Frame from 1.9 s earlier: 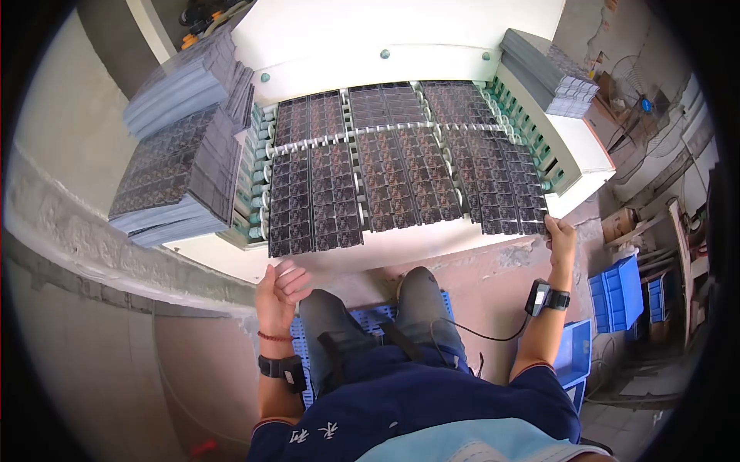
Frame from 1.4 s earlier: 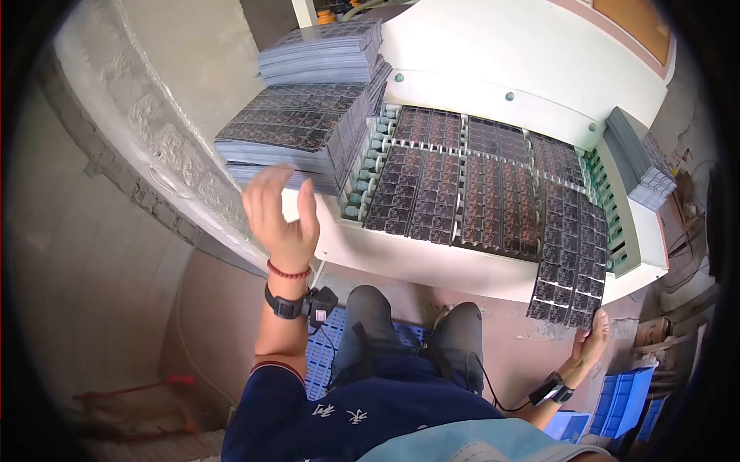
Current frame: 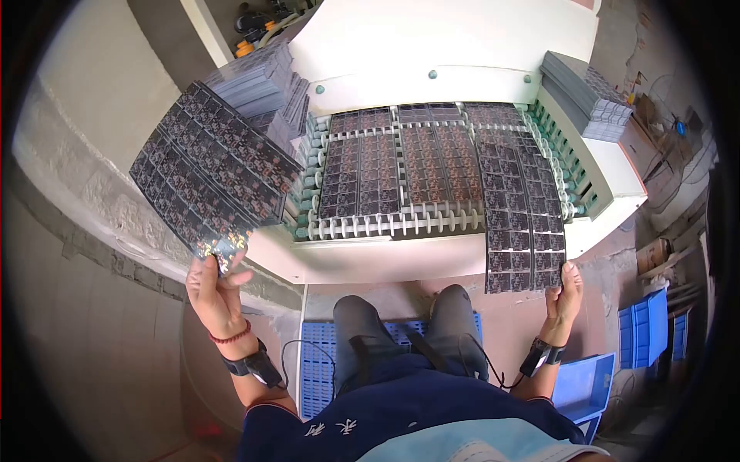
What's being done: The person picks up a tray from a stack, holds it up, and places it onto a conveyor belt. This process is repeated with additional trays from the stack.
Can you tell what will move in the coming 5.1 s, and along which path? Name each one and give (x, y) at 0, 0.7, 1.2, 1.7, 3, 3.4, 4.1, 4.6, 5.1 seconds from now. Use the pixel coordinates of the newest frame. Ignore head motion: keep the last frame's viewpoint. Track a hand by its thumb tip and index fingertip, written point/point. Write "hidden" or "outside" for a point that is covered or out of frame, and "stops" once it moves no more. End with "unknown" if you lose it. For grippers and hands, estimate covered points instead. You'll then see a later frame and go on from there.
black circuit board panel: (524, 219) (454, 232) (406, 247) (414, 244) (529, 215) (541, 197) (523, 182) stops
black circuit board panel: (214, 173) (373, 251) (365, 256) (356, 261) (363, 221) (366, 215) (374, 146) stops
black circuit board panel: hidden (223, 156) (223, 156) (223, 156) (223, 156) (223, 156) (223, 156) (215, 174) (215, 171)
left hand: (209, 259)/(214, 237) (377, 303)/(388, 296) (370, 309)/(379, 301) (362, 301)/(371, 296) (321, 264)/(330, 262) (302, 271)/(313, 272) (249, 187)/(229, 175) (190, 233)/(188, 214) (194, 246)/(175, 235)
right hand: (567, 263)/(561, 265) (497, 278)/(492, 281) (465, 290)/(459, 297) (479, 286)/(473, 294) (578, 263)/(572, 267) (586, 238)/(576, 242) (561, 261)/(553, 263) (559, 259)/(551, 262) (362, 195)/(362, 197)

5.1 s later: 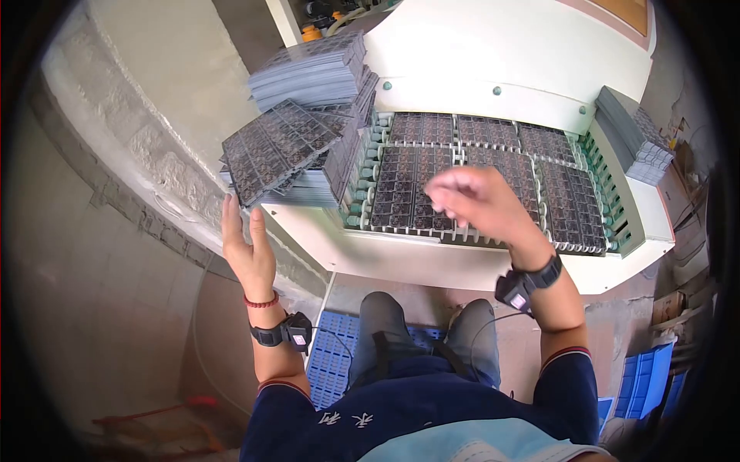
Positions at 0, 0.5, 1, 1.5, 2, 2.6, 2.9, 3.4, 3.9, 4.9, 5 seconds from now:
black circuit board panel: (277, 144) (288, 141) (385, 191) (445, 258) (438, 260) (451, 258) (510, 262) (504, 231) (508, 221) (595, 243) (597, 249)
black circuit board panel: hidden hidden hidden hidden hidden (407, 249) (423, 242) (424, 223) (427, 215) (421, 188) (421, 188)
black circuit board panel: hidden hidden hidden hidden hidden hidden hidden hidden (489, 211) (500, 189) (500, 189)
left hand: (254, 211)/(233, 197) (288, 210)/(261, 192) (343, 272)/(353, 234) (406, 294)/(418, 283) (400, 302)/(407, 291) (388, 281)/(403, 282) (371, 273)/(384, 273) (373, 249)/(384, 250) (350, 256)/(372, 258) (327, 270)/(344, 271) (308, 262)/(326, 261)
right hand: (436, 191)/(432, 193) (346, 123)/(359, 130) (468, 231)/(467, 230) (488, 309)/(489, 310) (487, 313)/(488, 307) (502, 296)/(497, 305) (549, 302)/(544, 311) (552, 276)/(547, 282) (548, 260)/(543, 269) (627, 284)/(620, 288) (631, 291)/(626, 292)

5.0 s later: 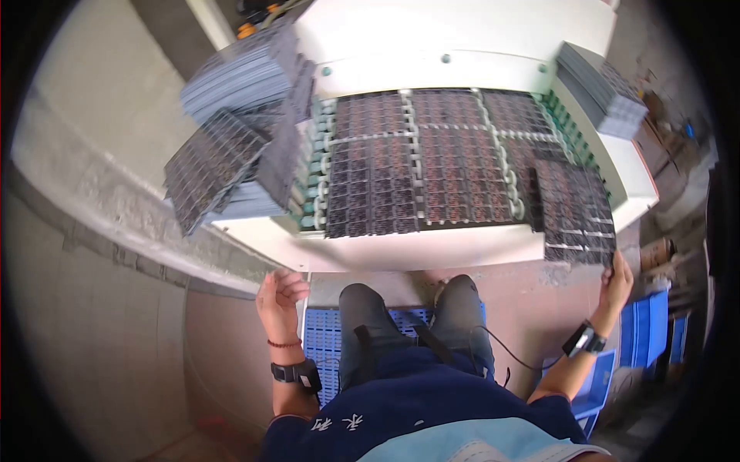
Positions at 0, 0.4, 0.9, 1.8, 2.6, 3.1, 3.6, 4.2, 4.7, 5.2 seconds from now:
black circuit board panel: (576, 213) (550, 197) (522, 213) (524, 217) (432, 266) (414, 250) (482, 220) (373, 154) stops
black circuit board panel: (212, 167) (216, 160) (214, 170) (255, 217) (370, 279) (364, 267) (379, 264) (362, 286) (378, 256) (469, 196)
left hand: (265, 277)/(284, 271) (165, 228)/(197, 213) (173, 237)/(195, 235) (216, 323)/(213, 282) (358, 318)/(371, 307) (354, 301)/(368, 284) (340, 305)/(349, 279) (323, 331)/(329, 302) (342, 308)/(342, 278) (329, 306)/(327, 279)
right hand: (618, 254)/(613, 254) (603, 253)/(595, 245) (582, 250)/(576, 249) (572, 255)/(563, 257) (502, 283)/(494, 288) (496, 274)/(489, 276) (533, 269)/(526, 271) (425, 258)/(420, 260) (441, 288)/(440, 291) (518, 226)/(515, 234)

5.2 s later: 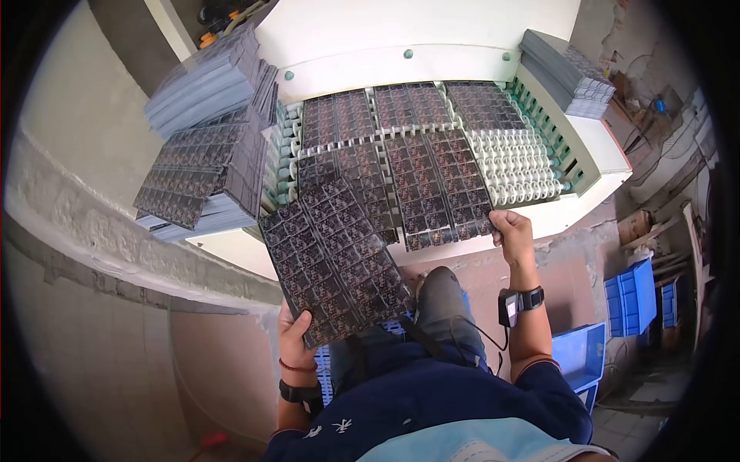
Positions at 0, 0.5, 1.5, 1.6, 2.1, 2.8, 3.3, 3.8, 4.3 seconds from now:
black circuit board panel: (439, 188) (418, 102) stops
black circuit board panel: (335, 261) (363, 255) (517, 155) (515, 151) (490, 106) stops
black circuit board panel: hidden hidden (352, 261) (348, 264) (336, 285) (370, 269) (366, 266) (365, 256) (370, 250)
left hand: (310, 312)/(304, 286) (332, 307)/(326, 279) (319, 313)/(315, 284) (315, 316)/(312, 287) (304, 336)/(302, 306) (335, 312)/(336, 284) (313, 303)/(336, 288) (331, 303)/(339, 288) (323, 289)/(338, 278)
right hand: (491, 214)/(490, 221) (427, 286)/(433, 269) (553, 180)/(558, 172) (529, 188)/(532, 179) (374, 224)/(378, 197) (434, 298)/(431, 299) (422, 293)/(424, 297) (424, 287)/(419, 281) (431, 278)/(428, 275)

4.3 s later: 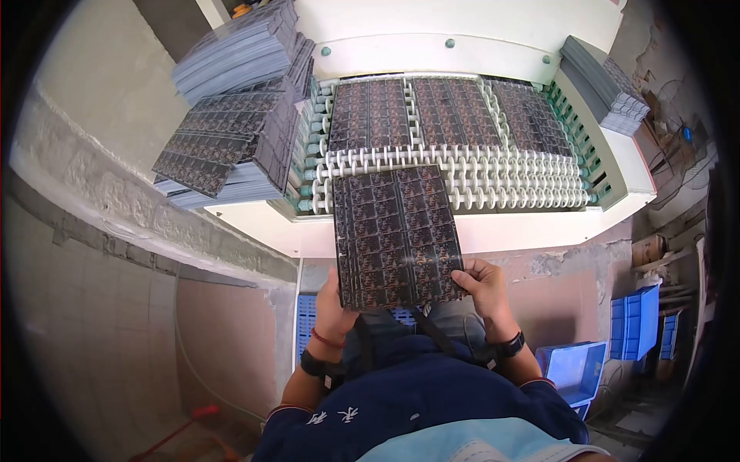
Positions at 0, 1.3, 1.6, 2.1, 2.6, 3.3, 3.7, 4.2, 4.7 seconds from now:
black circuit board panel: (398, 237) (525, 203) (564, 190) (584, 199) (495, 220) (388, 239) (379, 244) (385, 260) (394, 246)
black circuit board panel: hidden (384, 189) (387, 182) (377, 130) stops
black circuit board panel: hidden hidden hidden (574, 168) (574, 168) (574, 168) (552, 148) (532, 127) (532, 127)
left hand: (344, 272)/(361, 261) (304, 236)/(322, 236) (310, 249)/(327, 252) (290, 264)/(306, 264) (353, 291)/(377, 273) (345, 312)/(358, 289) (335, 317)/(347, 295) (338, 321)/(353, 301) (352, 306)/(364, 290)
right hand: (455, 273)/(453, 269) (560, 234)/(556, 230) (592, 222)/(588, 221) (617, 232)/(612, 229) (543, 261)/(538, 252) (548, 217)/(554, 208) (567, 192)/(572, 184) (494, 191)/(499, 175) (455, 292)/(454, 294)

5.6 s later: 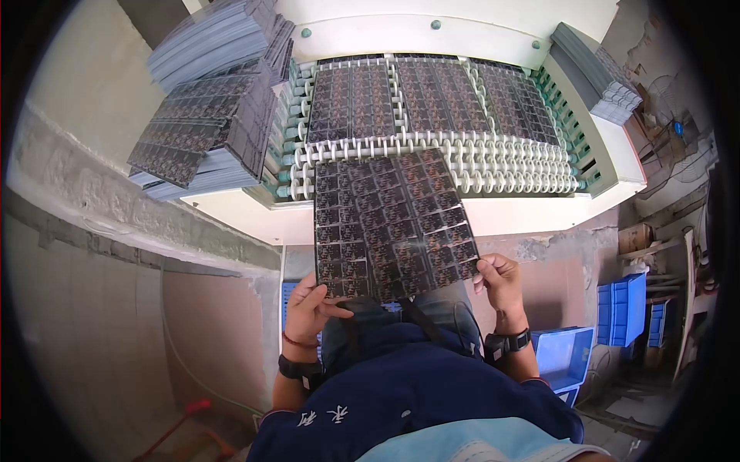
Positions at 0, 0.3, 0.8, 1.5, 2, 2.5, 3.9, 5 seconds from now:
black circuit board panel: (414, 223) (472, 206) (466, 186) (461, 165) stops
black circuit board panel: (349, 229) (361, 217) (369, 194) (350, 181) stops
black circuit board panel: (185, 127) (185, 127) (185, 127) (185, 127) (186, 139) (417, 209) (538, 137) (530, 120)
left hand: (325, 288)/(337, 269) (308, 276)/(320, 258) (309, 251)/(320, 235) (219, 238)/(239, 226) (171, 196)/(181, 190) (359, 306)/(376, 286) (346, 289)/(351, 259) (331, 288)/(346, 271)
right hand: (481, 262)/(477, 266) (522, 253)/(518, 257) (522, 229)/(515, 232) (536, 230)/(525, 234) (543, 236)/(533, 242) (535, 283)/(505, 261) (575, 162)/(574, 162) (432, 285)/(436, 290)

